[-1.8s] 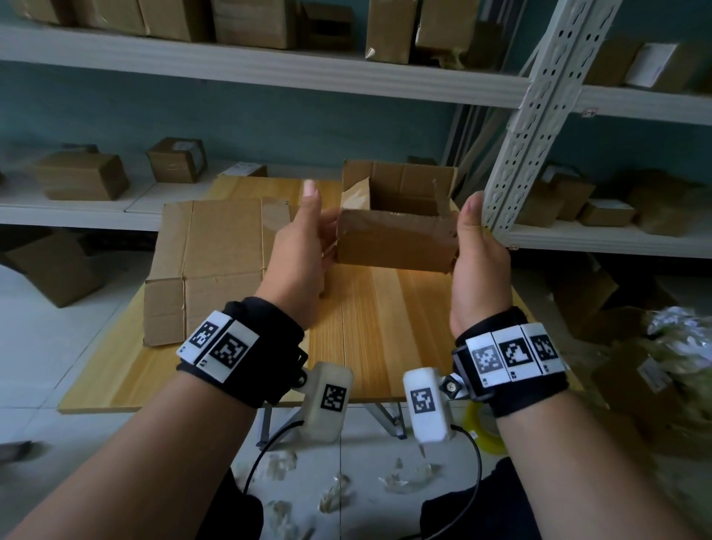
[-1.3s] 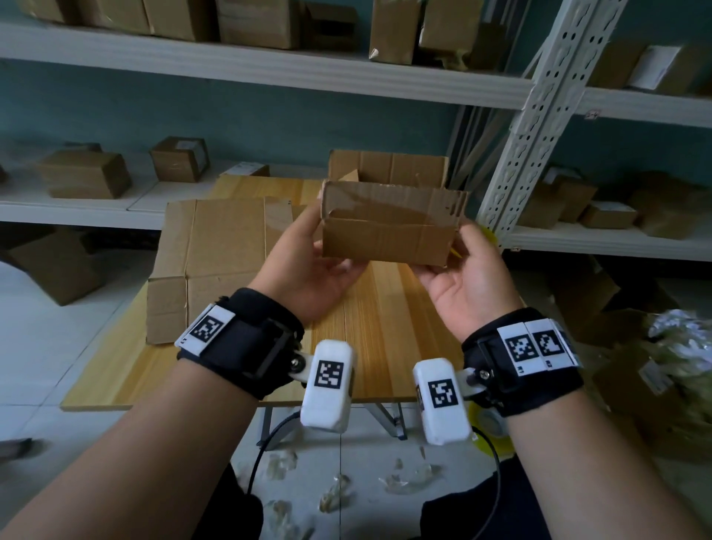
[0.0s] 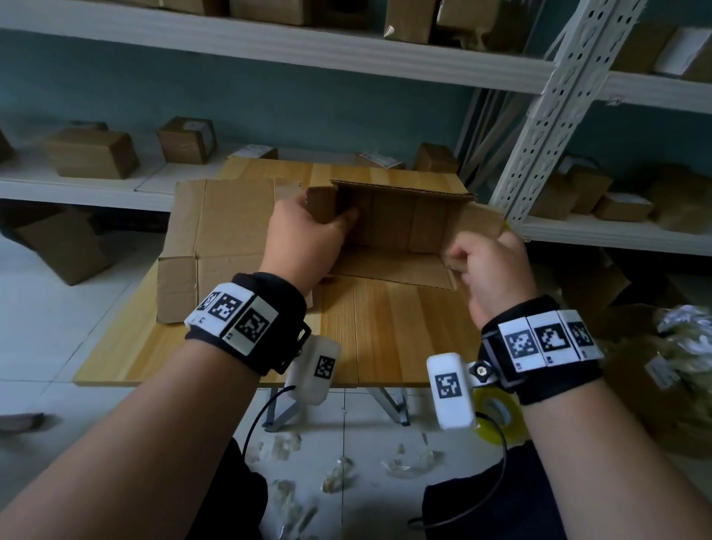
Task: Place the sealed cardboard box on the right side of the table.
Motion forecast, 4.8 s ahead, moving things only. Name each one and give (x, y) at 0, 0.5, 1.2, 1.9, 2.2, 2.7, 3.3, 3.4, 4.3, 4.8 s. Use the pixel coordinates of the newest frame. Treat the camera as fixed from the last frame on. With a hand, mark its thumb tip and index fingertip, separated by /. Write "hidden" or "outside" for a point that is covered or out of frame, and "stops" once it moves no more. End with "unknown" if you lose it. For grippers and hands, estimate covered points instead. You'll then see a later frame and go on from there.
small open cardboard box: (398, 232) (413, 231) (413, 234) (389, 202) (407, 190) (406, 198) (409, 208) (406, 201) (412, 186) (390, 186)
left hand: (356, 203)/(347, 199) (371, 198)/(366, 198) (362, 217)/(356, 213) (282, 144)/(347, 172) (384, 185)/(332, 138) (387, 201)/(367, 189) (371, 192)/(371, 217) (361, 186)/(368, 209) (284, 144)/(357, 191) (282, 147)/(367, 188)
right hand: (451, 241)/(461, 236) (433, 227)/(453, 219) (429, 229)/(453, 228) (444, 199)/(409, 219) (437, 207)/(430, 208) (441, 210)/(437, 239) (455, 199)/(457, 257) (462, 199)/(454, 255) (470, 195)/(451, 223) (450, 208)/(462, 197)

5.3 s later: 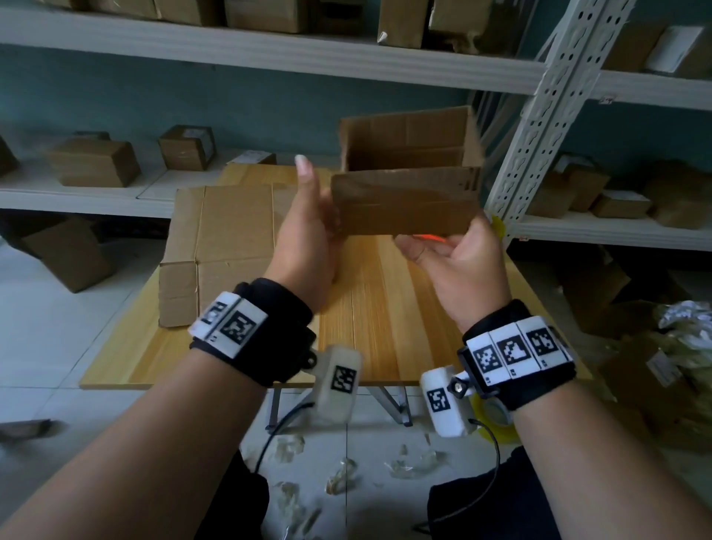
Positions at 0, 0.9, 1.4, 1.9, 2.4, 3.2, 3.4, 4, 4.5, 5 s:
small open cardboard box: (407, 178) (393, 199) (396, 190) (391, 208) (395, 208) (395, 236) (394, 237) (394, 242) (394, 253) (397, 253)
left hand: (308, 154)/(351, 181) (309, 148)/(338, 178) (310, 166)/(336, 190) (294, 163)/(347, 209) (336, 156)/(356, 199) (339, 190)/(360, 220) (341, 194)/(361, 225) (338, 193)/(350, 232) (353, 205)/(364, 230) (345, 202)/(331, 214)
right hand: (402, 243)/(432, 205) (413, 234)/(426, 227) (419, 224)/(448, 199) (414, 235)/(467, 194) (447, 200)/(442, 206) (465, 190)/(441, 197) (462, 191)/(440, 199) (464, 191)/(443, 202) (462, 199)/(435, 224) (469, 193)/(444, 220)

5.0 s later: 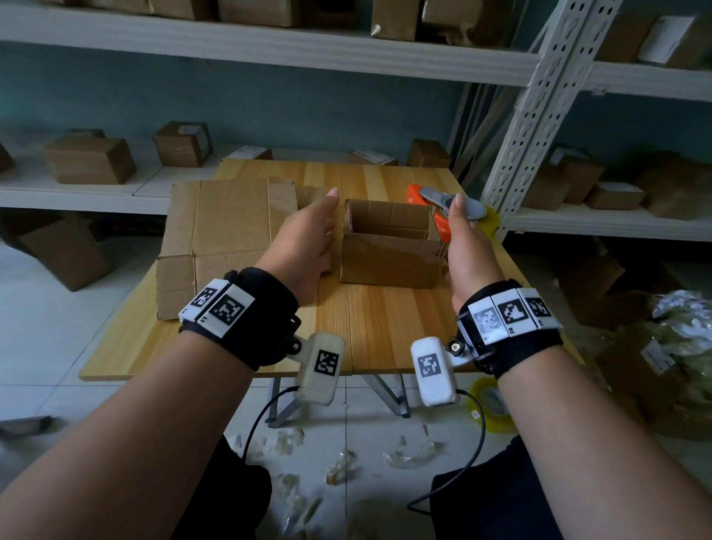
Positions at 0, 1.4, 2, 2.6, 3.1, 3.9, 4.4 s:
small open cardboard box: (392, 245) (392, 245) (392, 245) (389, 245) (394, 232) (424, 125) (417, 169)
left hand: (340, 194)/(327, 207) (276, 186)/(287, 203) (333, 196)/(324, 209) (349, 209)/(349, 226) (353, 198)/(357, 212) (397, 97)/(401, 114) (394, 141)/(378, 161)
right hand: (462, 183)/(438, 211) (518, 194)/(484, 213) (468, 184)/(445, 209) (446, 195)/(437, 220) (454, 191)/(436, 209) (456, 78)/(463, 102) (432, 127)/(444, 160)

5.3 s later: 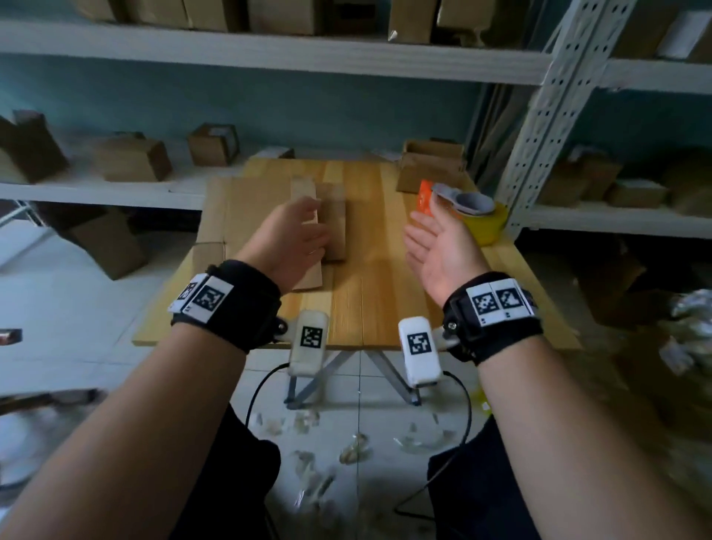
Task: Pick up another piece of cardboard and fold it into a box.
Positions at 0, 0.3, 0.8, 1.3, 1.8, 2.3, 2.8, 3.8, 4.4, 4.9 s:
larger foldable cardboard carton: (254, 228) (254, 228) (254, 228) (254, 228) (259, 234) (258, 225) (288, 203) (374, 203) (334, 181) (353, 194)
left hand: (319, 204)/(318, 216) (315, 194)/(318, 205) (289, 184)/(294, 199) (197, 170)/(201, 189) (187, 195)/(207, 221) (177, 189)/(200, 204) (188, 174)/(215, 178) (341, 187)/(335, 200) (306, 186)/(291, 194) (339, 185)/(296, 173)
right hand: (424, 195)/(406, 214) (418, 200)/(404, 215) (381, 203)/(371, 214) (331, 199)/(327, 211) (323, 211)/(319, 214) (328, 212)/(323, 208) (360, 195)/(357, 191) (437, 201)/(452, 178) (419, 217)/(435, 191) (399, 226)/(395, 191)

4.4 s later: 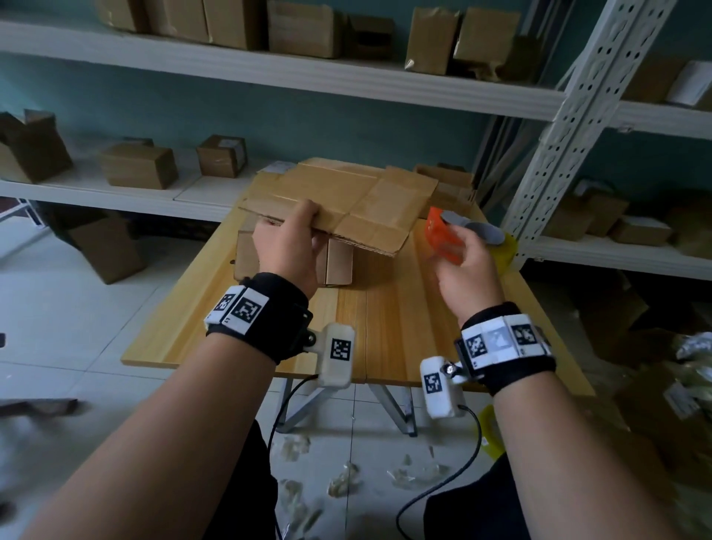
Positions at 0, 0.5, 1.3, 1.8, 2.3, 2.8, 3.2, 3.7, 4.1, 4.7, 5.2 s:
larger foldable cardboard carton: (345, 204) (364, 218) (406, 219) (399, 218) (398, 219) (402, 214) (418, 218) (422, 238) (422, 241) (418, 244) (417, 245)
left hand: (317, 208)/(301, 214) (352, 210)/(307, 194) (387, 243)/(341, 188) (377, 235)/(332, 191) (382, 241)/(331, 192) (397, 257)/(354, 193) (403, 264)/(378, 195) (353, 199)/(390, 223) (358, 195)/(385, 201) (367, 201)/(363, 196) (376, 204)/(367, 199)
right hand: (431, 247)/(447, 221) (410, 255)/(408, 220) (434, 243)/(443, 224) (426, 245)/(437, 222) (425, 246)/(437, 223) (410, 255)/(442, 212) (409, 253)/(451, 208) (565, 211)/(468, 209) (490, 220)/(460, 212) (484, 209)/(451, 208) (486, 208)/(452, 206)

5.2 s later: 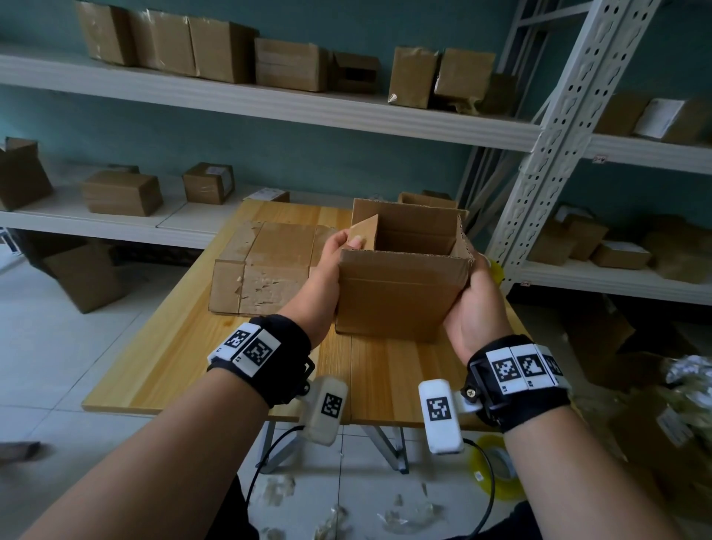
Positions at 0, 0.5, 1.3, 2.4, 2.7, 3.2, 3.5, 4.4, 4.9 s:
larger foldable cardboard carton: (402, 276) (404, 274) (405, 279) (415, 290) (413, 290) (408, 312) stops
left hand: (359, 235)/(351, 229) (358, 235)/(358, 232) (362, 245)/(365, 239) (374, 254)/(377, 263) (375, 252)/(378, 267) (371, 267)/(382, 282) (375, 263)/(378, 272) (377, 263)/(376, 255) (374, 251)/(377, 272)
right hand: (469, 239)/(436, 236) (452, 249)/(458, 237) (462, 250)/(444, 251) (451, 241)/(447, 260) (450, 243)/(447, 264) (442, 264)/(432, 274) (437, 260)/(437, 271) (443, 270)/(448, 262) (456, 254)/(443, 277)

